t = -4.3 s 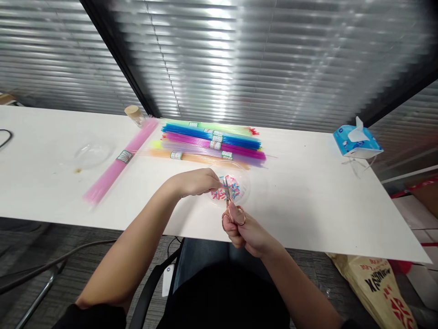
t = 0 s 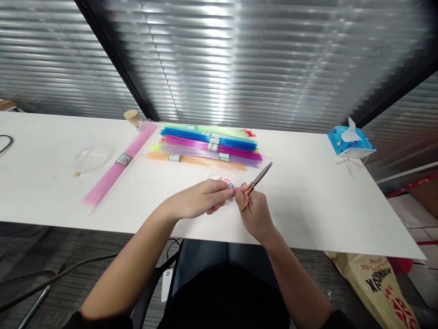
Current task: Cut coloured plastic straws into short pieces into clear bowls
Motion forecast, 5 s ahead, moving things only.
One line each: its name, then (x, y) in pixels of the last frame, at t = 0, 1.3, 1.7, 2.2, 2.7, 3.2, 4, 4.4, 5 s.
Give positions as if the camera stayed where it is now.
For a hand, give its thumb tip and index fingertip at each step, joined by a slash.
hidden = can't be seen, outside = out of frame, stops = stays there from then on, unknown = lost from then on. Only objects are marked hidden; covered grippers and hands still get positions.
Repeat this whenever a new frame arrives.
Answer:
rose-gold scissors: (250, 187) (226, 210) (226, 206) (226, 202) (226, 200) (227, 200) (226, 206) (226, 205) (224, 202)
short bunch of pink and blue straws: (232, 190) (221, 189) (221, 188) (222, 185) (221, 184) (223, 181) (224, 183) stops
left hand: (234, 192)/(229, 207) (218, 187)/(210, 202) (220, 186)/(209, 198) (223, 182)/(212, 196) (222, 183)/(214, 191) (225, 179)/(214, 189) (227, 177)/(214, 194) (228, 177)/(215, 194) (224, 179)/(218, 193)
right hand: (236, 189)/(240, 204) (219, 219)/(234, 234) (224, 211)/(232, 234) (228, 203)/(231, 230) (229, 196)/(231, 226) (227, 196)/(232, 225) (221, 209)/(230, 235) (223, 207)/(229, 235) (223, 203)/(227, 232)

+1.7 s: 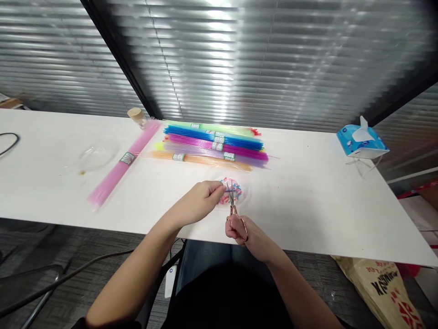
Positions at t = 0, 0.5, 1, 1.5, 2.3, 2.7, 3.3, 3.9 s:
left hand: (226, 187)/(215, 200) (229, 183)/(218, 197) (228, 183)/(220, 192) (231, 180)/(220, 190) (233, 178)/(220, 195) (234, 178)/(221, 195) (230, 180)/(223, 194) (227, 186)/(225, 190)
right hand: (231, 214)/(239, 236) (235, 205)/(238, 232) (235, 198)/(238, 229) (234, 198)/(238, 227) (228, 211)/(236, 238) (229, 209)/(235, 238) (229, 205)/(234, 235) (230, 196)/(233, 225)

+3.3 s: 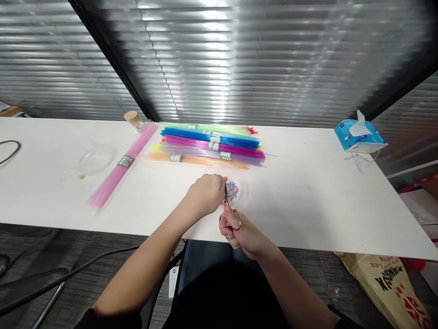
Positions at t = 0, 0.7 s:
right hand: (225, 204)/(230, 234) (226, 196)/(229, 224)

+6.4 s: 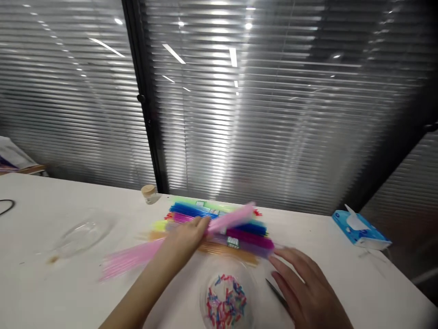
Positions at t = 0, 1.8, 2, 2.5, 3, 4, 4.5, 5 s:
light pink straw bundle: (185, 239) (118, 254) stops
long bunch of pink and yellow straws: hidden (282, 243) (303, 247) (323, 199) (255, 187) hidden hidden hidden
left hand: (205, 233)/(207, 227) (173, 212)/(166, 209) (186, 220)/(197, 204) (195, 226)/(210, 212) (194, 227)/(208, 214) (195, 229)/(211, 212) (197, 229)/(213, 211) (228, 224)/(228, 200)
right hand: (281, 272)/(271, 255) (297, 250)/(292, 247) (339, 256)/(333, 254) (343, 239)/(342, 243) (271, 234)/(272, 235) unknown

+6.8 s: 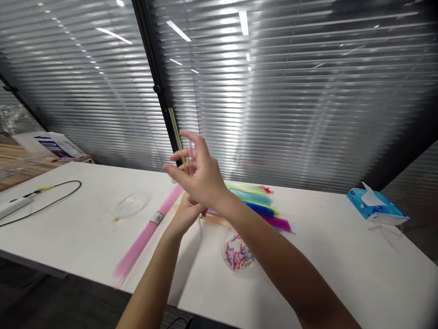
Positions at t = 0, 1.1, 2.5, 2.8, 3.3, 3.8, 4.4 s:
long bunch of pink and yellow straws: (188, 171) (225, 200) (233, 208) (234, 209) (232, 208) (237, 210) (192, 184)
left hand: (214, 199)/(211, 201) (231, 200)/(229, 195) (230, 208)/(229, 203) (230, 207)/(229, 203) (230, 205)/(225, 195) (230, 205)/(222, 210) (213, 202)/(207, 219)
right hand: (164, 166)/(177, 134) (278, 206)/(276, 205) (286, 217)/(284, 218) (320, 214)/(318, 214) (362, 214)/(365, 213) (279, 208)/(276, 208) (209, 171)/(203, 121)

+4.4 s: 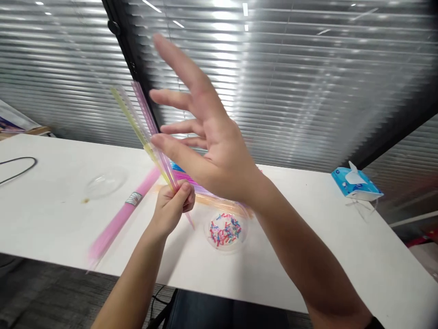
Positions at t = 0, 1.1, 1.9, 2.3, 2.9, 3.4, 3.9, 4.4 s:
long bunch of pink and yellow straws: (163, 162) (178, 170) (193, 175) (190, 179) (206, 219) (194, 213) (182, 213) (169, 215)
left hand: (191, 183)/(185, 201) (199, 188)/(197, 199) (195, 191)/(209, 201) (197, 192)/(203, 206) (204, 223)/(184, 235) (208, 216)/(203, 213) (218, 210)/(216, 215) (212, 207)/(206, 215)
right hand: (168, 138)/(136, 26) (167, 157)/(169, 92) (193, 151)/(189, 97) (185, 120)/(191, 112) (246, 185)/(264, 206) (241, 194)/(256, 211) (257, 200)/(261, 212) (286, 251)/(284, 243)

